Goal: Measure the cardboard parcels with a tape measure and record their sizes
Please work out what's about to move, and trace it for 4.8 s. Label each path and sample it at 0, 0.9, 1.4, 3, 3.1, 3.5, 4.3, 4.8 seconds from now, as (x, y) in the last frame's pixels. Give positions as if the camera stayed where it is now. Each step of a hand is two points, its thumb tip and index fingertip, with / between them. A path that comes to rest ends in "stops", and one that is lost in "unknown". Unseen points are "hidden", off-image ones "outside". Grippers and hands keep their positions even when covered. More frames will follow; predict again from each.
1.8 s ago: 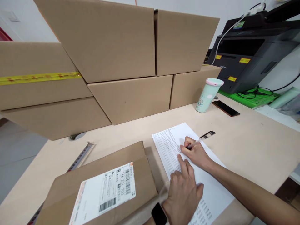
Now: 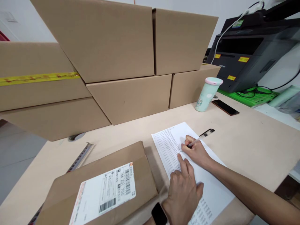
yellow and black tape measure: (79, 159) (79, 159) (79, 159) outside outside outside outside outside
flat cardboard parcel with shipping label: (99, 189) (99, 189) (99, 189) (99, 189) (99, 189) (115, 192) (96, 217) (96, 217)
black and clear pen: (200, 138) (201, 138) (200, 138) (178, 149) stops
left hand: (199, 183)/(186, 160) (199, 183)/(186, 160) (199, 183)/(186, 160) outside outside outside outside outside

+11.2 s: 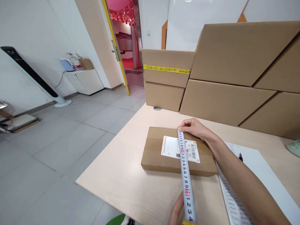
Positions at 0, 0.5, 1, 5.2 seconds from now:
yellow and black tape measure: hidden (123, 206) hidden (185, 196)
flat cardboard parcel with shipping label: (178, 151) (178, 151) (182, 149) (185, 121)
right hand: (178, 129)/(180, 131) (221, 129)/(210, 126) (218, 178)/(220, 149) (237, 177)/(233, 183)

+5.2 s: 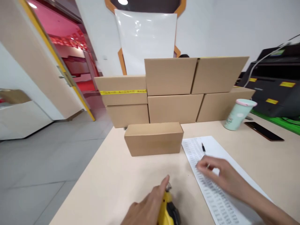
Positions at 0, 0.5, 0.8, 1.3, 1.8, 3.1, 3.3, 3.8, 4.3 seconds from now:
yellow and black tape measure: (168, 211) (142, 182) (142, 176) (139, 172) stops
black and clear pen: (205, 152) (212, 155) (236, 145) (229, 152) (233, 152) stops
left hand: outside/(165, 176) (137, 191)/(147, 156) (141, 179)/(151, 153) (225, 186)/(217, 166) (225, 190)/(214, 166) stops
right hand: (199, 166)/(199, 172) (208, 151)/(205, 151) (226, 145)/(222, 140) (208, 146)/(210, 149) (207, 150)/(216, 155) (209, 153)/(217, 156) stops

